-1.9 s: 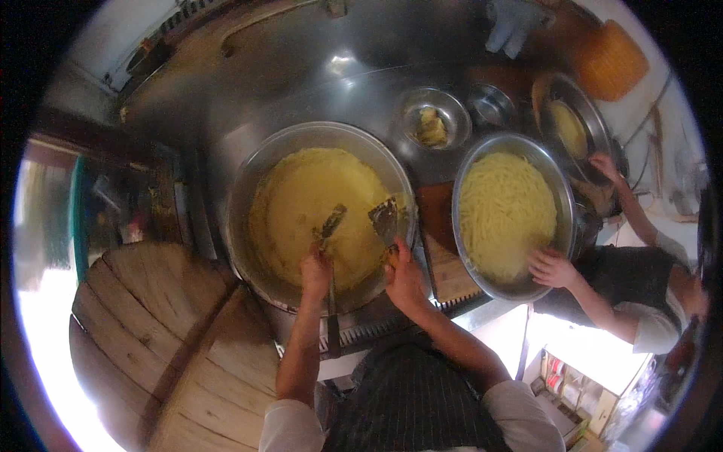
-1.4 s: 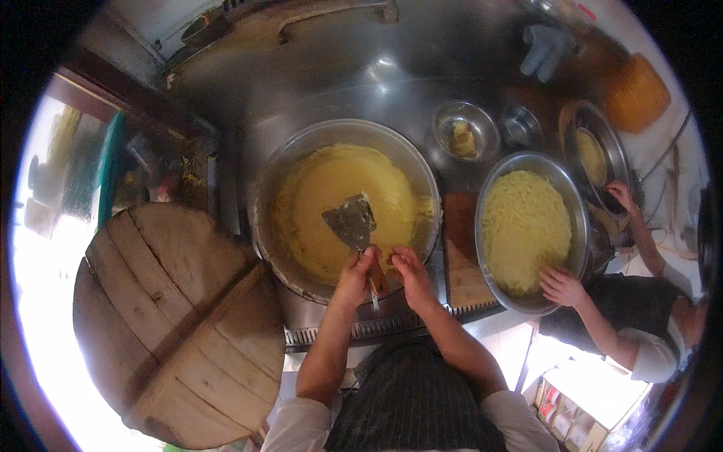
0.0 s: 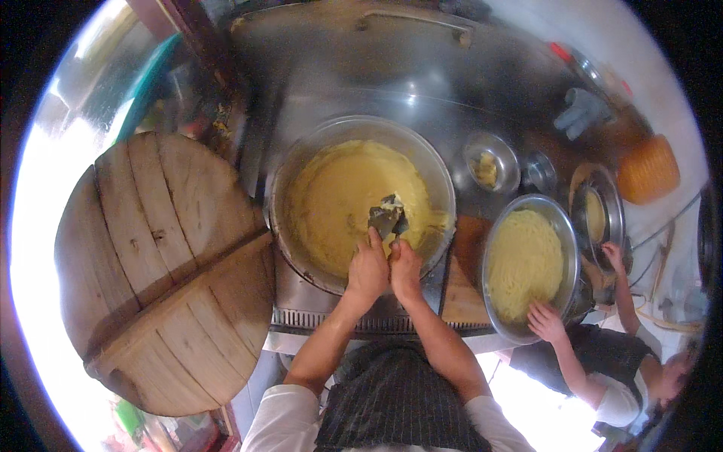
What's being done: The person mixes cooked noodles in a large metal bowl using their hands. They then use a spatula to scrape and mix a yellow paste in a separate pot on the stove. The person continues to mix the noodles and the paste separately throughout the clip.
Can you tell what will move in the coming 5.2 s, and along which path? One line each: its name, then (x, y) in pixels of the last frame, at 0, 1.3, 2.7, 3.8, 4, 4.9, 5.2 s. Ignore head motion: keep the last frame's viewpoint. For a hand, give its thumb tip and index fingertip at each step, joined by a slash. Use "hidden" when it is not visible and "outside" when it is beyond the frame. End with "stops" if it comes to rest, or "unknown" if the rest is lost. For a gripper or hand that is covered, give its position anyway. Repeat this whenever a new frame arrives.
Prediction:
wide metal scraper with wooden handle: (382, 224) (339, 201) (375, 176) (412, 218) (402, 253) (324, 190) (370, 205)
narrow steel spatula: (398, 224) (431, 237) (491, 256) (491, 235) (493, 252) (483, 255) (485, 258)
left hand: (382, 253)/(369, 229) (335, 231)/(333, 222) (355, 198)/(356, 193) (397, 230)/(398, 229) (388, 249)/(390, 249) (309, 210)/(308, 205) (354, 208)/(357, 204)
right hand: (395, 249)/(395, 248) (434, 274)/(432, 278) (487, 274)/(479, 278) (485, 264)/(477, 268) (489, 270)/(481, 273) (474, 287)/(466, 290) (474, 281)/(469, 282)

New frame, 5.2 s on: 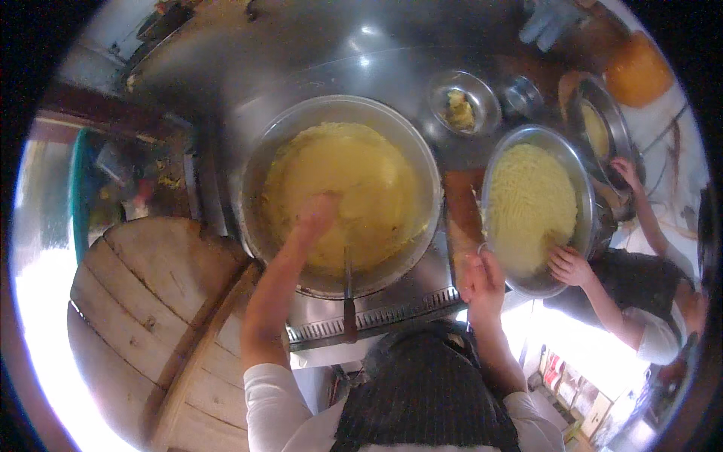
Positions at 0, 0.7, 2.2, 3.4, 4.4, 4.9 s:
wide metal scraper with wooden handle: (345, 191) (394, 238) (337, 195) (298, 265) (391, 238) (353, 269)
narrow steel spatula: (481, 224) (499, 222) (381, 213) (352, 201) (363, 253) (312, 238)
left hand: (329, 200)/(332, 194) (372, 239)/(376, 235) (346, 218)/(342, 216) (321, 284)/(299, 267) (382, 290)/(381, 287) (316, 278)/(315, 275)
right hand: (475, 254)/(470, 257) (489, 262)/(481, 259) (400, 237)/(402, 238) (367, 233)/(363, 229) (389, 253)/(382, 255) (378, 301)/(369, 274)

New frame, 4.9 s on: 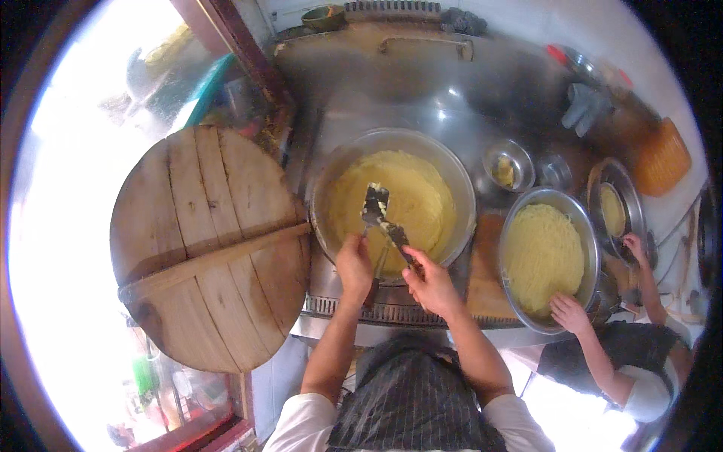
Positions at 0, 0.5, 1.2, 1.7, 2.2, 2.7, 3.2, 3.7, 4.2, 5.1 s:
wide metal scraper with wooden handle: (396, 237) (369, 223) (405, 201) (424, 216) (435, 206) (409, 176) (356, 194) (355, 243) (384, 225) (398, 219)
narrow steel spatula: (374, 209) (360, 202) (347, 217) (319, 275) (336, 309) (341, 295) (349, 297) (341, 296) (340, 273) (384, 216)
left hand: (363, 240)/(363, 239) (347, 245)/(349, 239) (350, 255)/(349, 254) (323, 300)/(321, 300) (336, 327)/(335, 328) (340, 312)/(337, 315) (346, 315)/(345, 315) (341, 316)/(340, 317) (339, 296)/(339, 297) (377, 237)/(378, 235)
right hand: (407, 270)/(406, 248) (378, 247)/(379, 230) (410, 230)/(410, 219) (415, 226)/(418, 223) (416, 204)/(428, 206) (395, 184)/(400, 182) (362, 211)/(359, 207) (377, 241)/(366, 242) (395, 236)/(391, 233) (397, 238)/(397, 235)

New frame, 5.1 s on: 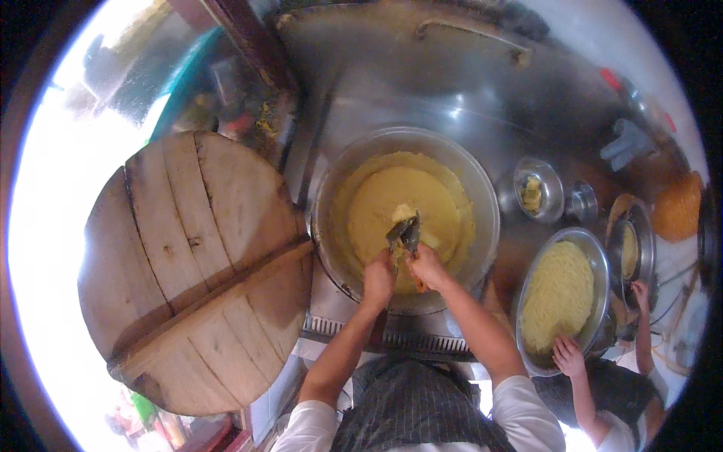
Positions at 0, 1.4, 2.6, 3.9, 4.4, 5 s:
wide metal scraper with wooden handle: (411, 237) (459, 274) (370, 203) (427, 265) (443, 248) (414, 232)
narrow steel spatula: (396, 235) (339, 238) (332, 262) (339, 284) (348, 292) (364, 253)
long ladle with wooden handle: (392, 285) (438, 282) (457, 253) stops
left hand: (387, 259)/(389, 255) (338, 270)/(340, 266) (335, 293)/(339, 288) (343, 312)/(346, 307) (349, 319)/(353, 315) (356, 292)/(357, 279)
right hand: (408, 258)/(409, 255) (451, 314)/(455, 313) (370, 209)/(370, 197) (430, 270)/(423, 272) (442, 257)/(443, 257) (422, 255)/(415, 237)

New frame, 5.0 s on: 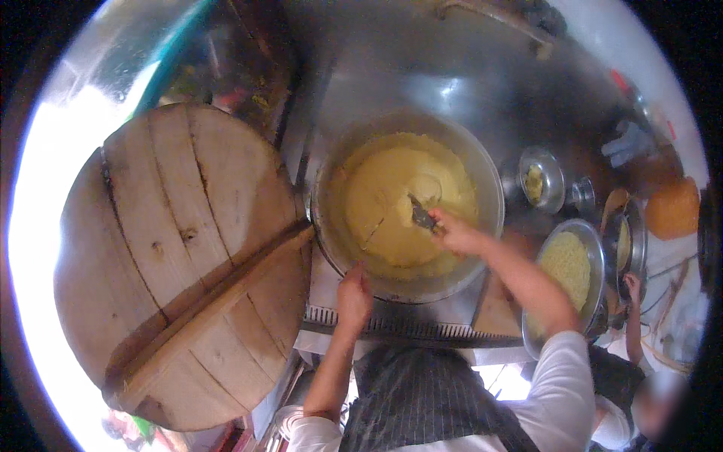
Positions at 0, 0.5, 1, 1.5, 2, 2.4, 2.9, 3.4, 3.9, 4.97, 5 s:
wide metal scraper with wooden handle: (424, 217) (420, 231) (427, 229) (434, 207) (431, 227) (420, 217) (403, 235) (415, 236) (421, 254) (552, 197) (552, 197)
narrow steel spatula: (371, 238) (406, 223) (413, 222) (415, 215) (396, 216) (408, 230) (364, 243) (381, 245) (403, 195) (547, 198) (547, 198)
left hand: (362, 279)/(363, 265) (405, 258)/(401, 243) (410, 257)/(408, 246) (411, 255)/(406, 250) (385, 241)/(383, 237) (388, 258)/(387, 255) (357, 278)/(354, 276) (369, 270)/(368, 270) (387, 234)/(386, 233) (508, 229)/(502, 219) (499, 238)/(491, 227)
right hand: (432, 241)/(424, 222) (422, 252)/(424, 233) (430, 247)/(432, 227) (424, 239)/(436, 217) (436, 254)/(441, 235) (426, 240)/(428, 223) (412, 251)/(413, 236) (419, 272)/(420, 257) (426, 284)/(427, 268) (471, 292)/(476, 280) (469, 294)/(474, 283)

